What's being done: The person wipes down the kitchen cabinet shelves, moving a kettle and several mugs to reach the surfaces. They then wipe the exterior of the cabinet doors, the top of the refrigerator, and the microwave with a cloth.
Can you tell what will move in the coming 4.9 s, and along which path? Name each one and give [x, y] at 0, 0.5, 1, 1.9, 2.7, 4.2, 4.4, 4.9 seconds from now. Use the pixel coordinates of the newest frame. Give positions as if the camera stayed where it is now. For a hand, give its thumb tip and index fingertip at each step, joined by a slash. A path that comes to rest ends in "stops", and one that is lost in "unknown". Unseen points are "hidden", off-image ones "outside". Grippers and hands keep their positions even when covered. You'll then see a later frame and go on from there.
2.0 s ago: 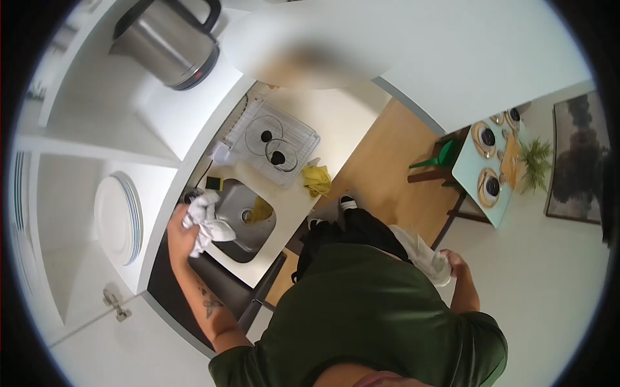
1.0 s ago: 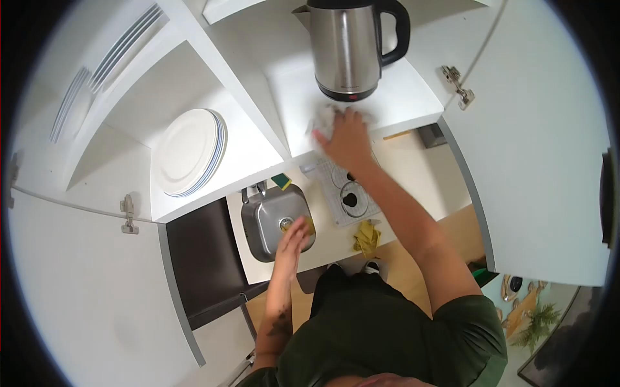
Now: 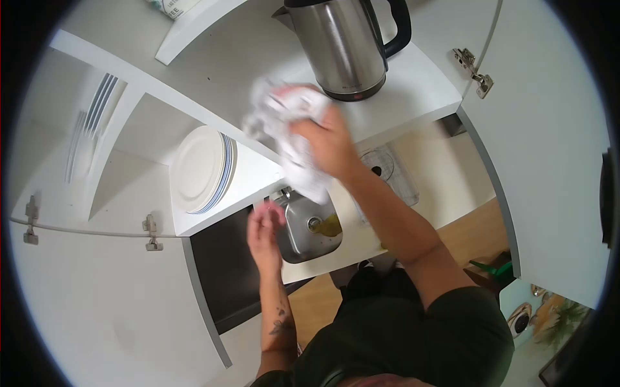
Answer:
white cloth: [293, 135] [243, 85] [281, 111] [354, 149] [204, 117] [231, 75] [237, 97] [232, 97]
left hand: [267, 219]/[267, 206] [203, 121]/[152, 75] [205, 129]/[171, 60] [295, 208]/[282, 188] [203, 118]/[190, 111] [236, 77]/[229, 74] [239, 81]/[235, 82] [227, 97]/[222, 90]
right hand: [285, 133]/[276, 111] [233, 61]/[232, 59] [272, 95]/[275, 93] [366, 154]/[360, 145] [336, 128]/[329, 122] [331, 136]/[326, 126] stops

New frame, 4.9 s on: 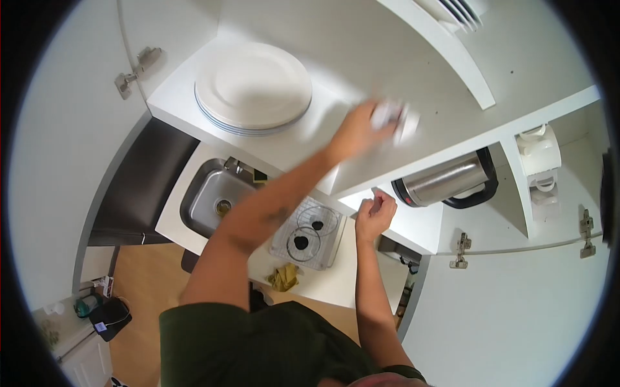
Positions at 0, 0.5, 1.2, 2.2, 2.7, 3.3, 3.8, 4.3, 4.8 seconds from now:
white cloth: [395, 119] [349, 140] [259, 186] outside [179, 144] [229, 45] [179, 93] [92, 11] [157, 118]
left hand: [401, 119]/[392, 101] [436, 52]/[437, 40] [270, 186]/[272, 167] [383, 3]/outside [187, 139]/[198, 125] [231, 51]/[238, 42] [182, 92]/[183, 81] [116, 10]/outside [160, 125]/[165, 108]

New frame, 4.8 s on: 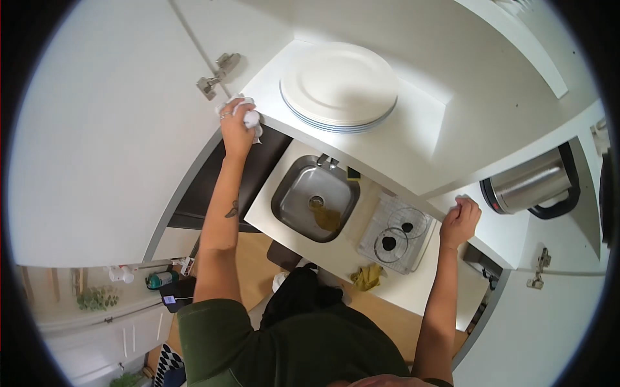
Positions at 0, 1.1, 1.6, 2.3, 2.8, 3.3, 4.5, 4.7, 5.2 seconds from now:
white cloth: [246, 117] [430, 125] [419, 173] [501, 263] [480, 262] [435, 178] stops
left hand: [250, 123]/[253, 107] [419, 130]/[430, 112] [414, 165]/[420, 153] [493, 265]/[502, 261] [459, 238]/[483, 229] [419, 179]/[425, 130] unknown
right hand: [460, 206]/[459, 199] [425, 317]/[426, 314] outside outside outside unknown

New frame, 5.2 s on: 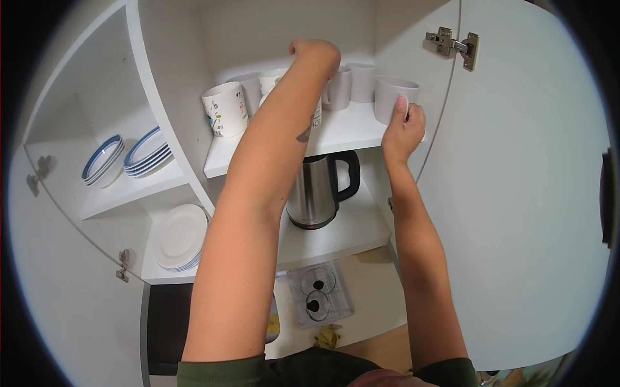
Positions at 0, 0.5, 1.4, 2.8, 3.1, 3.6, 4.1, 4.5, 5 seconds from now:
pale gray mug: [395, 100] [394, 102] [381, 91] [369, 100] stops
pale gray mug: [361, 82] [361, 82] [361, 82] [361, 82] [361, 82] [371, 70] [364, 70] [366, 75] [353, 72]
left hand: [325, 77]/[319, 68] [362, 87]/[369, 71] [387, 75]/[369, 89] [372, 71]/[366, 71] [374, 50]/[370, 51] [388, 338]/[401, 311] [379, 110]/[356, 76] [372, 108]/[363, 83] [368, 106]/[366, 83]
right hand: [398, 99]/[399, 113] [410, 101]/[406, 112] [412, 80]/[405, 85] [400, 93]/[395, 94] [419, 98]/[419, 84] [387, 72]/[381, 70] [380, 74]/[368, 77] [384, 83]/[380, 77] [372, 71]/[369, 68]

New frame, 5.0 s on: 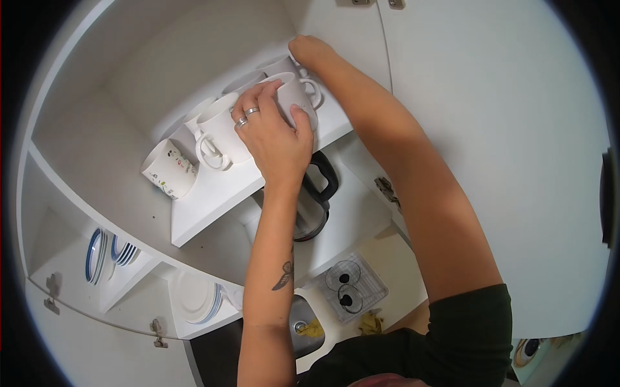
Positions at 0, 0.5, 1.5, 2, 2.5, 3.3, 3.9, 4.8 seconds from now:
pale gray mug: [294, 99] [292, 100] [290, 110] [302, 98] [302, 93] [317, 263] [323, 333] [352, 336]
left hand: [293, 108]/[278, 84] [288, 108]/[276, 85] [259, 110]/[253, 83] [296, 108]/[272, 79] [322, 91]/[261, 80] [279, 228]/[251, 176] [335, 342]/[310, 320] [357, 348]/[341, 324]
right hand: [300, 55]/[297, 53] [338, 87]/[343, 92] [278, 110]/[269, 81] [331, 142]/[327, 134] [339, 85]/[330, 72] [353, 173]/[343, 163] [374, 337]/[372, 334] [360, 336]/[359, 330]

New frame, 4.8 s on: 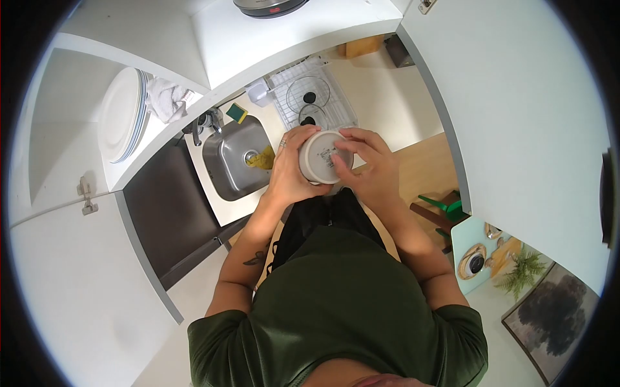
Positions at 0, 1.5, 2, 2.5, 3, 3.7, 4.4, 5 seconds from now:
white cloth: [168, 100] [168, 100] [168, 100] [158, 98] [194, 228] [230, 211] [270, 198] [377, 154]
pale gray mug: [325, 158] [358, 202] [273, 191] [194, 244] [200, 226] [220, 206] [246, 164] [194, 148]
left hand: [329, 179]/[314, 130] [350, 218]/[352, 174] [294, 207]/[246, 174] [221, 245]/[166, 240] [225, 226]/[182, 209] [256, 211]/[200, 180] [281, 174]/[226, 134] [167, 181]/[191, 99]
right hand: [341, 156]/[342, 144] [371, 207]/[376, 196] [395, 188]/[394, 175] [157, 116]/[145, 85] [195, 231]/[169, 232] [247, 220]/[207, 226] [272, 200]/[229, 201] [391, 153]/[373, 138]

